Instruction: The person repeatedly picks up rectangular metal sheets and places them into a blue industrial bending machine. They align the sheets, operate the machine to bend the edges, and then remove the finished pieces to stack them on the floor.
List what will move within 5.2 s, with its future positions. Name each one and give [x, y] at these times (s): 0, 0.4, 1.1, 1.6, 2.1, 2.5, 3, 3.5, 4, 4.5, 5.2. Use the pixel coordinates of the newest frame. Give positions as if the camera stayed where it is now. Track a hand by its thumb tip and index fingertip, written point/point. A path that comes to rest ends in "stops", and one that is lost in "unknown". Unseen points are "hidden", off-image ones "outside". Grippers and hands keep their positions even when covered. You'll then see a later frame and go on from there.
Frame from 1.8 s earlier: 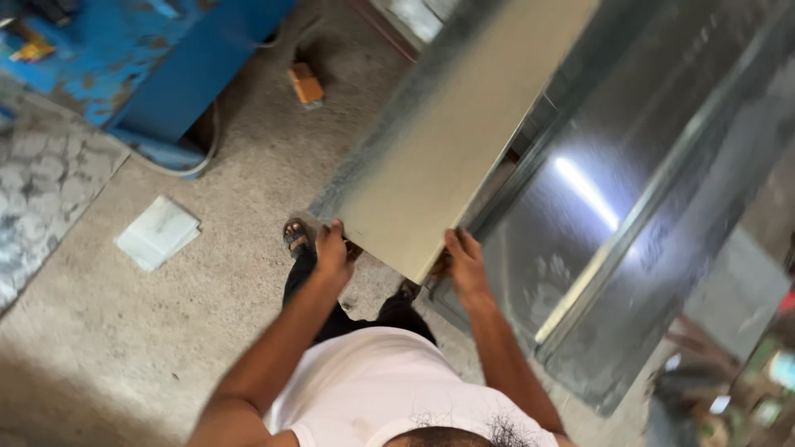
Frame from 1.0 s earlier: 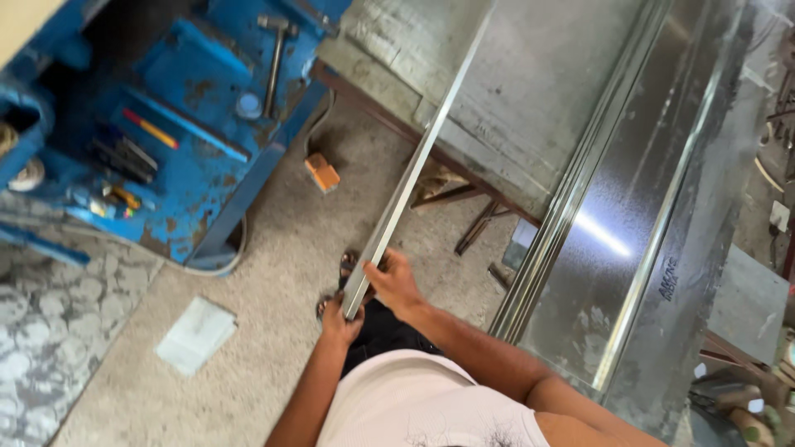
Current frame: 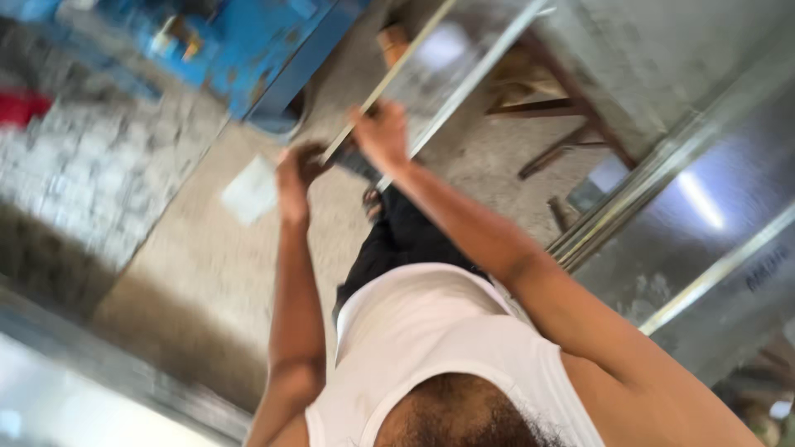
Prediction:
long galvanized metal sheet: [441, 68] [422, 76] [528, 42] [524, 74] outside outside outside outside outside outside outside
left hand: [284, 160]/[316, 151] [281, 167]/[321, 159] [341, 174]/[361, 178] [371, 155]/[386, 156] [378, 119]/[373, 123] [303, 78]/[300, 80] [316, 61]/[313, 69] outside outside outside outside
right hand: [355, 112]/[356, 124] [354, 106]/[356, 118] [430, 186]/[427, 187] [466, 208]/[462, 206] [468, 150]/[475, 143] [400, 100]/[405, 103] [352, 30]/[351, 47] outside outside outside outside

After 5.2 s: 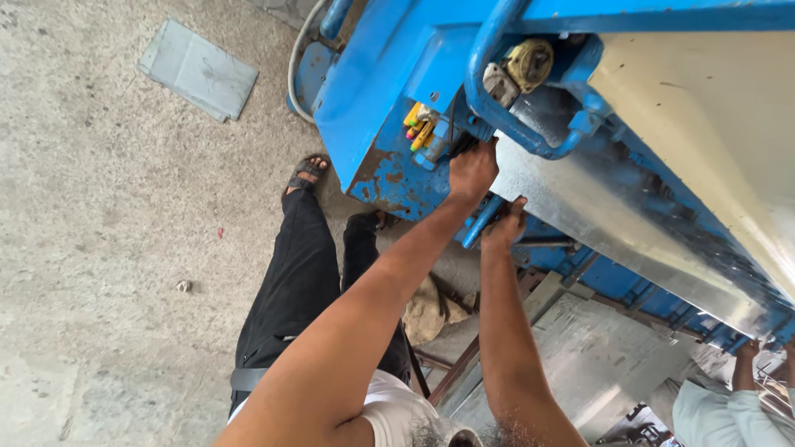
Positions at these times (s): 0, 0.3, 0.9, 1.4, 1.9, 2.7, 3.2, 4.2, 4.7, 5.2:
long galvanized metal sheet: [621, 223] [618, 227] [601, 207] [584, 214] [579, 211] [570, 210] [568, 205] [573, 193] [586, 207] [606, 216]
left hand: [496, 143]/[486, 145] [496, 141]/[486, 143] [492, 137]/[484, 136] [499, 140]/[490, 135] [495, 136]/[487, 131] [493, 139]/[486, 135] [492, 139]/[485, 136] [463, 123]/[456, 113] [488, 137]/[477, 128] [491, 135]/[478, 130]
right hand: [527, 198]/[515, 193] [527, 199]/[514, 195] [529, 198]/[521, 186] [523, 196]/[518, 185] [533, 202]/[534, 190] [526, 201]/[527, 190] [524, 201]/[522, 191] [517, 194]/[506, 193] stops

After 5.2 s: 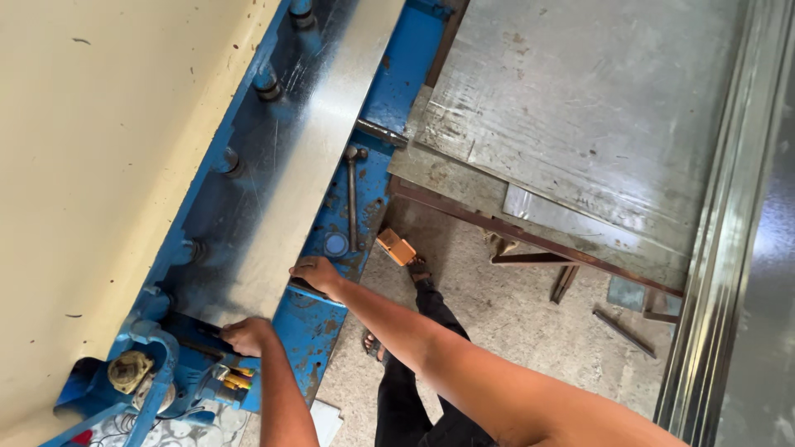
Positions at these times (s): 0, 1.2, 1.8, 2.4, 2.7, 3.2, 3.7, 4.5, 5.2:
long galvanized metal sheet: [304, 149] [675, 250] outside outside outside outside outside outside outside
left hand: [226, 323]/[231, 326] [558, 374]/[530, 350] outside/[724, 427] outside outside outside outside outside outside
right hand: [291, 271]/[294, 273] [680, 417]/[673, 383] outside outside outside outside outside outside outside

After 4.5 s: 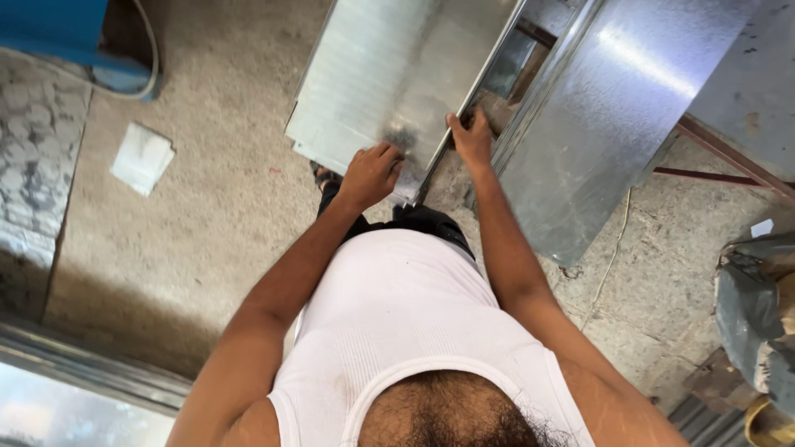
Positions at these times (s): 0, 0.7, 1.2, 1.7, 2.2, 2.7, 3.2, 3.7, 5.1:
long galvanized metal sheet: [397, 81] outside outside outside outside outside outside outside outside
left hand: [396, 166]/[396, 159] [333, 130]/[336, 125] [233, 39]/[245, 40] outside/[194, 6] outside/[167, 16] outside outside outside outside
right hand: [449, 114]/[463, 112] [462, 107]/[466, 116] outside [279, 8]/outside outside/[253, 15] outside outside outside outside

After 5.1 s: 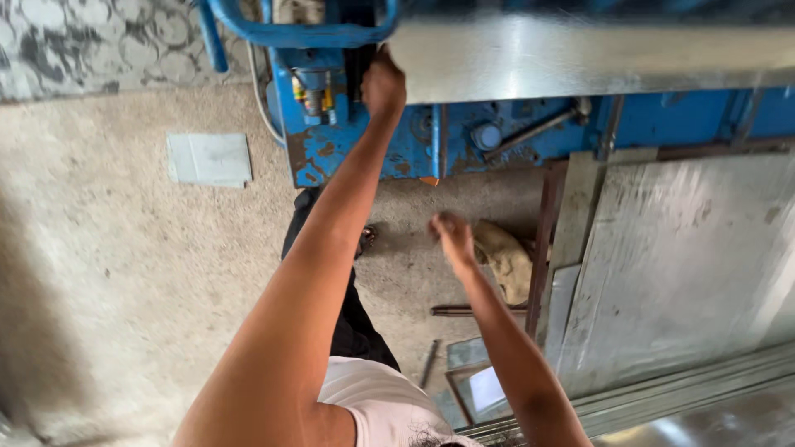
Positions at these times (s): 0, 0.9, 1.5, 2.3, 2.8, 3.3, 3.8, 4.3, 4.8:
long galvanized metal sheet: [584, 56] [563, 42] [555, 41] [549, 69] [520, 84] [524, 82] [610, 56] [618, 71] [601, 70]
left hand: [386, 52]/[388, 60] [396, 61]/[402, 86] [391, 61]/[396, 71] [382, 57]/[385, 64] [378, 57]/[377, 65] [380, 56]/[379, 67] [382, 51]/[381, 57] [383, 54]/[381, 66] [361, 49]/[356, 54]
right hand: [436, 217]/[433, 219] [482, 88]/[471, 90] [480, 88]/[463, 86] [473, 95]/[471, 88] [466, 100]/[467, 102] [463, 99]/[466, 96] [468, 97]/[470, 87] [462, 96]/[463, 96] [457, 96]/[455, 105]

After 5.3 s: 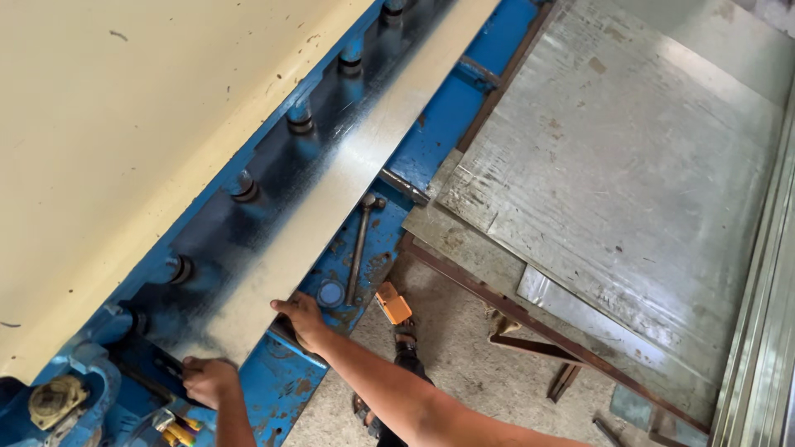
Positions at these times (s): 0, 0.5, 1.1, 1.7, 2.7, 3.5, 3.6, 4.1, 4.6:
long galvanized metal sheet: [342, 174] [342, 169] [347, 174] [494, 207] outside outside outside outside outside
left hand: [185, 359]/[197, 363] [184, 359]/[204, 364] [194, 358]/[210, 365] [385, 410]/[381, 426] outside outside outside outside outside
right hand: [273, 304]/[274, 296] [273, 303]/[273, 295] [281, 305]/[282, 298] [409, 436]/[408, 413] outside outside outside outside outside

